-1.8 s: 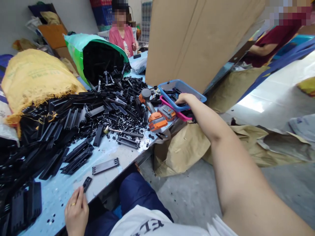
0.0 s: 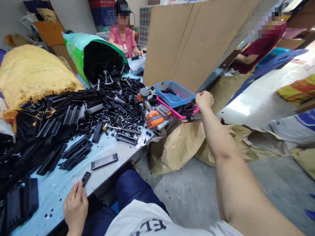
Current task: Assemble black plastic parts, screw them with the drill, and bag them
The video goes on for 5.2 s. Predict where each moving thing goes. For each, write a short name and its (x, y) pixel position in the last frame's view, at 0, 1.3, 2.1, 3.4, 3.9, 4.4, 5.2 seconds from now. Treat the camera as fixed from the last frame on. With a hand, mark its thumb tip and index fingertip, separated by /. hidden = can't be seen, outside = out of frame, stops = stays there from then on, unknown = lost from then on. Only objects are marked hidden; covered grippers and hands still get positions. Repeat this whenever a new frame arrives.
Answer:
black slotted plastic plate: (104, 161) (104, 161) (104, 161) (84, 175) (95, 175) (89, 173) (81, 179)
short black plastic link: (86, 178) (85, 178) (85, 179) (66, 182) hidden hidden hidden
left hand: (83, 190)/(81, 180) (83, 190)/(82, 181) (83, 190)/(81, 181) (61, 190)/(63, 178) (86, 181)/(95, 169) (83, 179)/(87, 170) (87, 175)/(87, 166)
right hand: (193, 94)/(193, 97) (170, 102)/(172, 102) (182, 113)/(180, 115) (73, 188)/(64, 177) (111, 104)/(111, 100) (113, 106)/(114, 102) (102, 178)/(104, 172)

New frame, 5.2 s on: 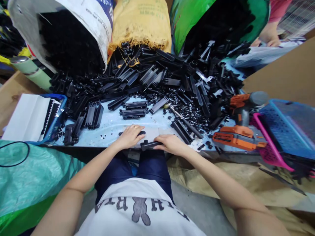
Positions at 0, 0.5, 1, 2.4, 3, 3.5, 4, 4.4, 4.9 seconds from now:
black slotted plastic plate: (134, 134) (132, 136) (140, 132) (140, 132) (143, 133) (143, 133) (158, 179) (138, 137) (136, 121)
short black plastic link: hidden hidden (133, 141) (134, 142) hidden hidden (147, 180) hidden hidden
black plastic support arm: (152, 144) (148, 139) (155, 136) (155, 138) (156, 136) (156, 135) (169, 189) (147, 139) hidden
left hand: (145, 136)/(146, 128) (146, 142)/(143, 134) (138, 100)/(139, 100) (133, 135)/(136, 129) (149, 141)/(148, 131) (149, 141)/(148, 131) (143, 169)/(146, 169) (145, 148)/(146, 135) (104, 98)/(102, 93)
right hand: (153, 148)/(154, 143) (150, 141)/(153, 139) (156, 138)/(157, 135) (153, 130)/(150, 130) (153, 141)/(150, 130) (154, 140)/(150, 132) (169, 169)/(160, 170) (148, 117)/(144, 112) (157, 109)/(158, 102)

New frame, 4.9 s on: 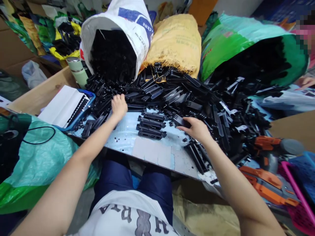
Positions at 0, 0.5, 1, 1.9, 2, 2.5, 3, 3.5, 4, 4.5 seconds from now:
black slotted plastic plate: (182, 122) (156, 147) (160, 151) (153, 150) (155, 152) (153, 147) (153, 147) (152, 146) (148, 146) (147, 148)
short black plastic link: hidden (143, 123) (153, 142) (143, 147) hidden hidden hidden hidden hidden hidden
left hand: (129, 104)/(127, 100) (142, 124)/(142, 118) (152, 145)/(155, 137) (147, 148)/(148, 137) (148, 152)/(156, 146) (150, 147)/(156, 144) (150, 147)/(155, 144) (149, 147)/(154, 144) (157, 152)/(158, 145) (157, 159)/(156, 149)
right hand: (176, 128)/(179, 121) (155, 152)/(155, 144) (162, 146)/(159, 137) (181, 124)/(183, 117) (197, 117)/(199, 113) (172, 124)/(172, 122) (230, 134)/(233, 130) (227, 123)/(236, 121) (165, 163)/(168, 161) (165, 159)/(167, 157)

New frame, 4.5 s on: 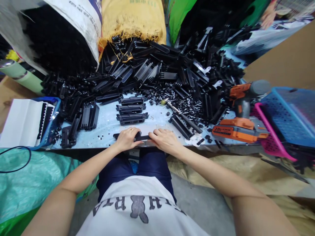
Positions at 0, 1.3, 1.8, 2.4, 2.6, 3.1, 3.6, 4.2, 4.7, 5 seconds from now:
black slotted plastic plate: (129, 136) (132, 135) (133, 135) (137, 135) (137, 135) (137, 135) (133, 135) (136, 145) (134, 143) (147, 187)
short black plastic link: hidden (127, 143) (128, 143) (130, 143) (130, 143) (129, 142) (128, 142) (132, 154) (136, 170) (140, 185)
black plastic support arm: (145, 138) (147, 139) (149, 139) (154, 139) (154, 138) (155, 138) (155, 138) (150, 148) (147, 147) (161, 195)
left hand: (143, 143)/(140, 133) (120, 127)/(123, 125) (119, 135)/(123, 136) (144, 135)/(141, 134) (143, 135)/(140, 135) (140, 143)/(141, 133) (124, 138)/(126, 133) (138, 138)/(132, 142) (136, 137)/(129, 140) (132, 182)/(140, 172)
right hand: (149, 140)/(151, 137) (147, 134)/(146, 135) (147, 135)/(143, 134) (150, 139)/(147, 134) (147, 142)/(145, 132) (143, 130)/(143, 127) (150, 126)/(154, 116) (152, 152)/(161, 146) (143, 153)/(149, 140) (164, 177)/(154, 172)

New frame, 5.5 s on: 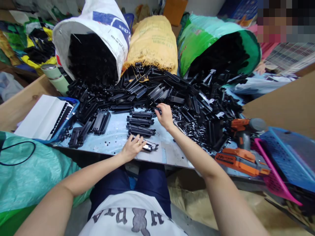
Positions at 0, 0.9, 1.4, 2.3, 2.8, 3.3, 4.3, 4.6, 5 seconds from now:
black slotted plastic plate: (145, 145) (138, 136) stops
black slotted plastic plate: hidden hidden (139, 100) (153, 154) (153, 148) (152, 144) (154, 140) (151, 140) (145, 141)
short black plastic link: hidden hidden hidden (138, 144) (143, 143) (143, 141) (145, 139) (145, 136) hidden
left hand: (144, 149)/(148, 141) (116, 111)/(114, 104) (115, 90)/(116, 89) (138, 146)/(139, 140) (142, 145)/(144, 136) (142, 145)/(145, 137) (145, 143)/(147, 135) (144, 142)/(146, 131) (139, 142)/(140, 134)
right hand: (153, 112)/(152, 109) (149, 98)/(145, 94) (142, 108)/(144, 104) (156, 155)/(148, 145) (148, 149)/(145, 137) (148, 145)/(147, 132) (150, 145)/(148, 131) (149, 144)/(148, 129) (143, 147)/(144, 133)

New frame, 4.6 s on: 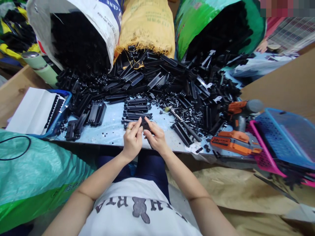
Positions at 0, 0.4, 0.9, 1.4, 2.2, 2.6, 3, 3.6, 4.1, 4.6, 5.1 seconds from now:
black slotted plastic plate: (147, 127) (142, 129) (141, 137) (135, 135) (135, 138) (136, 138) (144, 138) stops
short black plastic link: (141, 123) hidden hidden hidden hidden hidden hidden (134, 145) (133, 146) (134, 144) hidden
black plastic support arm: hidden hidden hidden (185, 109) (152, 145) (152, 143) (161, 143) stops
left hand: (140, 129)/(142, 118) (135, 130)/(137, 123) (142, 138)/(150, 135) (153, 130)/(152, 118) (149, 149)/(146, 136) (148, 147)/(146, 138) (165, 114)/(166, 115) (126, 132)/(129, 134) (126, 136)/(130, 138) (129, 138)/(132, 137) (142, 143)/(144, 137)
right hand: (145, 131)/(144, 117) (140, 135)/(140, 122) (215, 98)/(224, 91) (198, 102)/(201, 92) (155, 148)/(157, 144) (155, 145)/(158, 142) (170, 135)/(169, 132) (176, 109)/(179, 107) (160, 123)/(160, 123) (154, 137)/(155, 138) (152, 136)/(151, 137)

